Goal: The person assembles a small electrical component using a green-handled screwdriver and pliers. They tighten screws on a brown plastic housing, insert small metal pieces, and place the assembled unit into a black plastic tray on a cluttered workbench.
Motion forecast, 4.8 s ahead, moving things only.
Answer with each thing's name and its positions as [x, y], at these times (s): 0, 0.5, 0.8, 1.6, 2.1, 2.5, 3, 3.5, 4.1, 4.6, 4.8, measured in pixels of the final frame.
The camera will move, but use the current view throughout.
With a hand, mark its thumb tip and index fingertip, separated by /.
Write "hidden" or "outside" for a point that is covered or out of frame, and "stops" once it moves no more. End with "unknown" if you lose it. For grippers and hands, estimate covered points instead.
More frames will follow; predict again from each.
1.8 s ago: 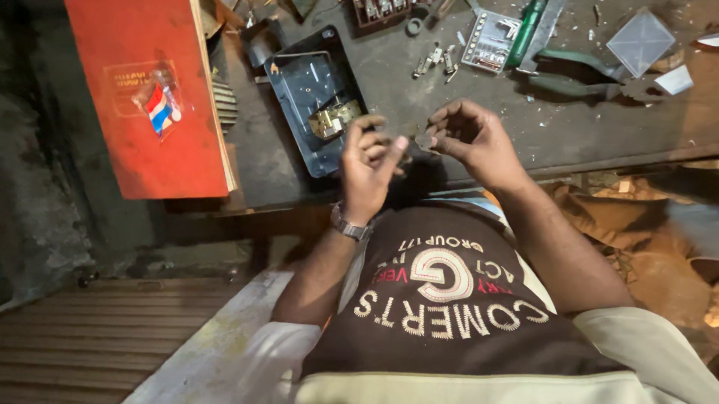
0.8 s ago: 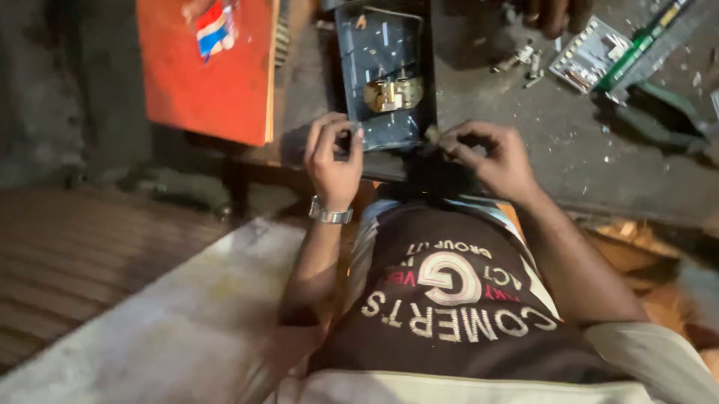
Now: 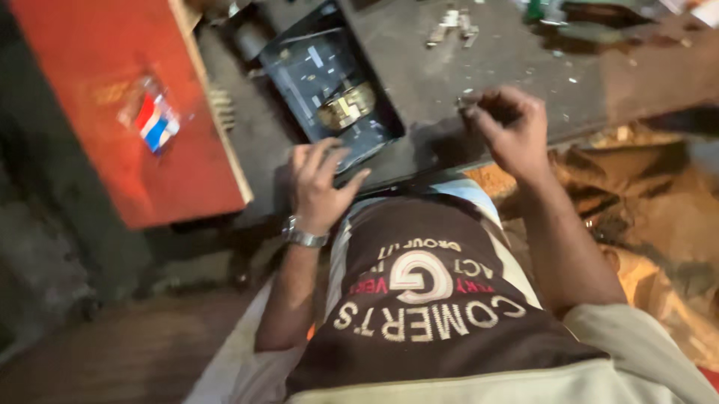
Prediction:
dark blue-grey box housing with brass mechanism: [331, 90] [348, 106] [350, 127] [351, 134] [354, 136] [358, 133] [368, 132] [371, 126] [369, 127] [386, 109] [383, 105]
small metal contact piece: [465, 107] [392, 132] [406, 133] [395, 120] [348, 126] [340, 116] [351, 115] [353, 104] [401, 88] [443, 75] [426, 114]
left hand: [362, 173]/[347, 153] [373, 180]/[355, 175] [380, 199]/[343, 206] [319, 148]/[307, 153] [328, 145]/[316, 142] [332, 139]/[320, 139] [352, 134]/[331, 145] [349, 123]/[331, 135] [337, 108]/[338, 117] [381, 101]/[373, 104] [385, 85]/[373, 86]
right hand: [471, 110]/[471, 107] [403, 135]/[397, 126] [417, 137]/[414, 130] [404, 128]/[400, 118] [363, 138]/[360, 118] [362, 134]/[356, 114] [371, 126]/[363, 103] [375, 119]/[366, 96] [375, 130]/[360, 97] [451, 55]/[458, 30] [437, 108]/[433, 96]

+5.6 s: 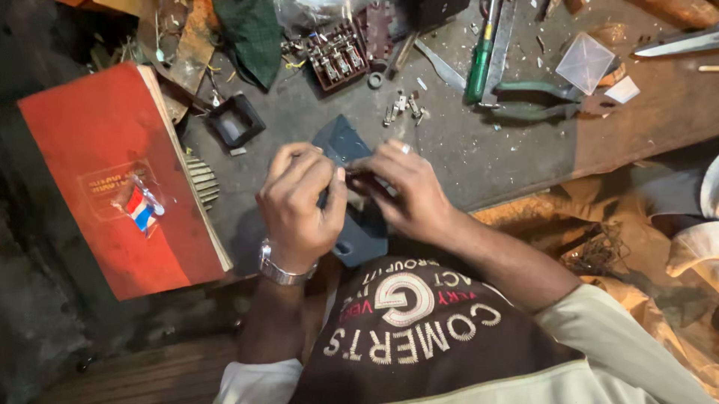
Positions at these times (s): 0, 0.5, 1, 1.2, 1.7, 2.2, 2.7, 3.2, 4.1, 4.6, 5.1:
small metal contact piece: [353, 185] [358, 189] [363, 186] [362, 189] [382, 181] [402, 174] [421, 166] [434, 185] hidden hidden [355, 186]
left hand: [339, 170]/[331, 176] [345, 176]/[337, 182] [340, 170]/[331, 178] [342, 167]/[335, 175] [339, 167]/[331, 172] [355, 174]/[347, 178] [353, 173]/[345, 182] [350, 176]/[338, 184] [332, 194]/[323, 178] [338, 183]/[330, 167] [341, 183]/[334, 166]
right hand: [363, 186]/[356, 167] [365, 185]/[371, 166] [367, 184]/[371, 164] [367, 177]/[380, 156] [366, 179]/[379, 159] [371, 168]/[392, 151] [418, 164]/[433, 141] [434, 182]/[445, 181] [347, 227]/[339, 212] [347, 206]/[347, 191] [357, 199]/[357, 170]

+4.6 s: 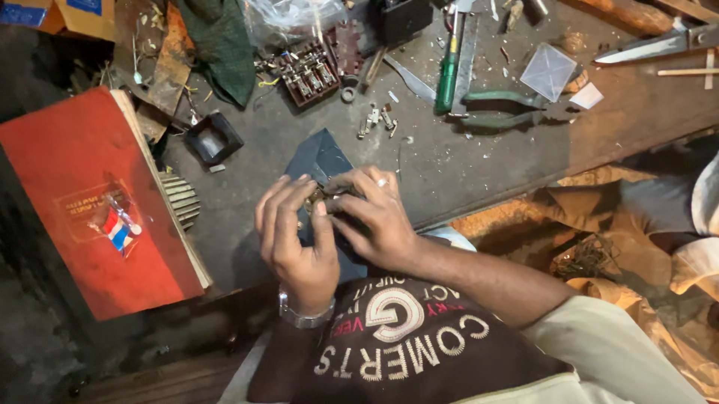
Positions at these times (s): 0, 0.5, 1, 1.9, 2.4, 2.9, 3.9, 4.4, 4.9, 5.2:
small metal contact piece: hidden [339, 201] [359, 197] [362, 193] [356, 197] [354, 201] [359, 203] [353, 202] [360, 211] [407, 171]
left hand: [319, 201]/[310, 185] [323, 201]/[314, 184] [335, 203]/[324, 187] [326, 203]/[313, 188] [325, 212]/[313, 197] [316, 209]/[304, 194] [320, 210]/[309, 194] [315, 213]/[303, 197] [318, 210]/[305, 193] [304, 202]/[293, 188]
right hand: [332, 222]/[330, 207] [342, 215]/[340, 186] [351, 210]/[356, 189] [354, 202]/[361, 179] [346, 209]/[352, 189] [347, 213]/[351, 190] [344, 207]/[354, 188] [341, 209]/[354, 184] [359, 206]/[373, 198] [408, 164]/[413, 156]

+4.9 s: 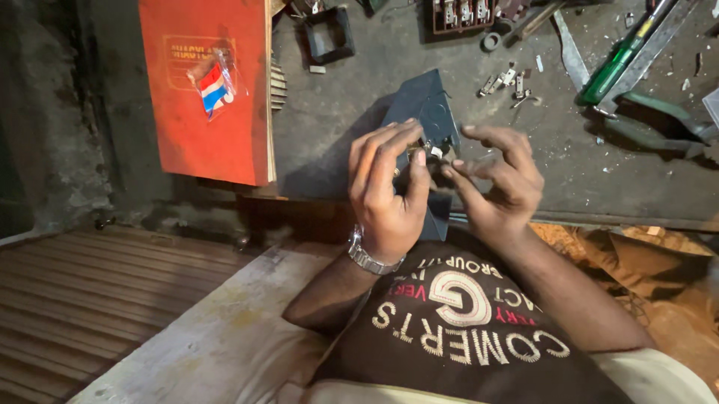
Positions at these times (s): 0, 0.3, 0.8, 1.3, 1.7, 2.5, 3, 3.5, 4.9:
dark blue-grey box housing with brass mechanism: [420, 151] [418, 148] [423, 151] [422, 156] [424, 155] [424, 150] [423, 158] [417, 163] [440, 154]
small metal contact piece: [446, 172] [515, 152] [476, 163] [472, 177] [444, 168] [453, 156] [452, 155] hidden hidden
left hand: [415, 152]/[413, 128] [406, 137]/[401, 117] [417, 139]/[411, 120] [420, 143]/[413, 124] [424, 140]/[417, 120] [430, 138]/[427, 115] [426, 142]/[421, 120] [431, 141]/[424, 122] [462, 122]/[451, 103]
right hand: [448, 166]/[467, 165] [520, 144]/[532, 138] [484, 168]/[491, 149] [480, 180]/[484, 171] [433, 177]/[439, 162] [436, 161]/[459, 144] [440, 163]/[445, 148] [432, 169]/[429, 147] [456, 143]/[444, 119]

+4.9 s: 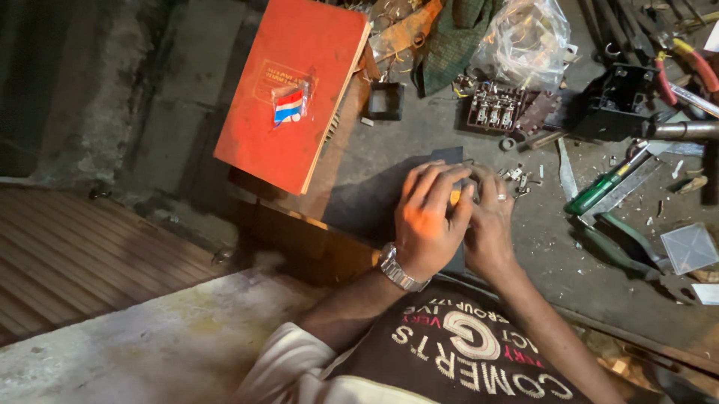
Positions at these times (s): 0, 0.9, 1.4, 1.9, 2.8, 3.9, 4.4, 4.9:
small metal contact piece: hidden hidden [482, 206] [485, 217] hidden [485, 212] [492, 190] [502, 206]
left hand: [468, 187]/[463, 170] [464, 188]/[461, 171] [440, 181]/[439, 168] [420, 181]/[422, 169] [460, 189]/[454, 174] [450, 187]/[445, 174] stops
right hand: [457, 210]/[452, 187] [456, 214]/[452, 198] [497, 203]/[499, 196] [486, 213]/[494, 185] [451, 223]/[447, 201] [489, 219]/[491, 195] [507, 204]/[503, 195] [505, 226]/[520, 203]

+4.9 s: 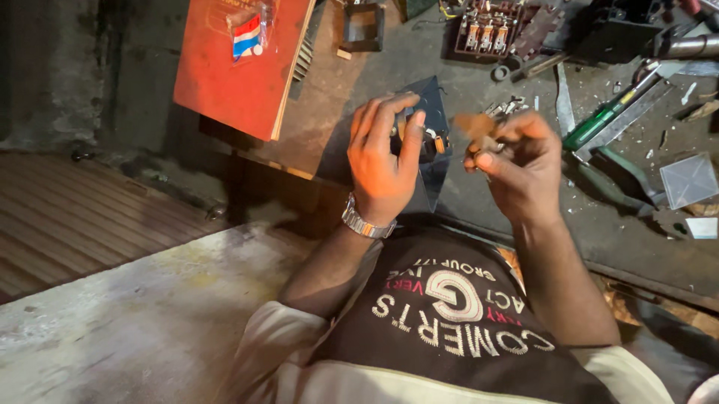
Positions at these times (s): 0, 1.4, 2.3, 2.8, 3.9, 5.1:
left hand: [416, 113]/[413, 100] [432, 126]/[430, 111] [418, 124]/[417, 112] [415, 123]/[414, 109] [421, 123]/[416, 111] [429, 127]/[426, 114]
right hand: [479, 158]/[495, 132] [411, 154]/[410, 137] [405, 166]/[403, 127] [405, 161]/[399, 126] [403, 161]/[406, 120] [411, 156]/[414, 122]

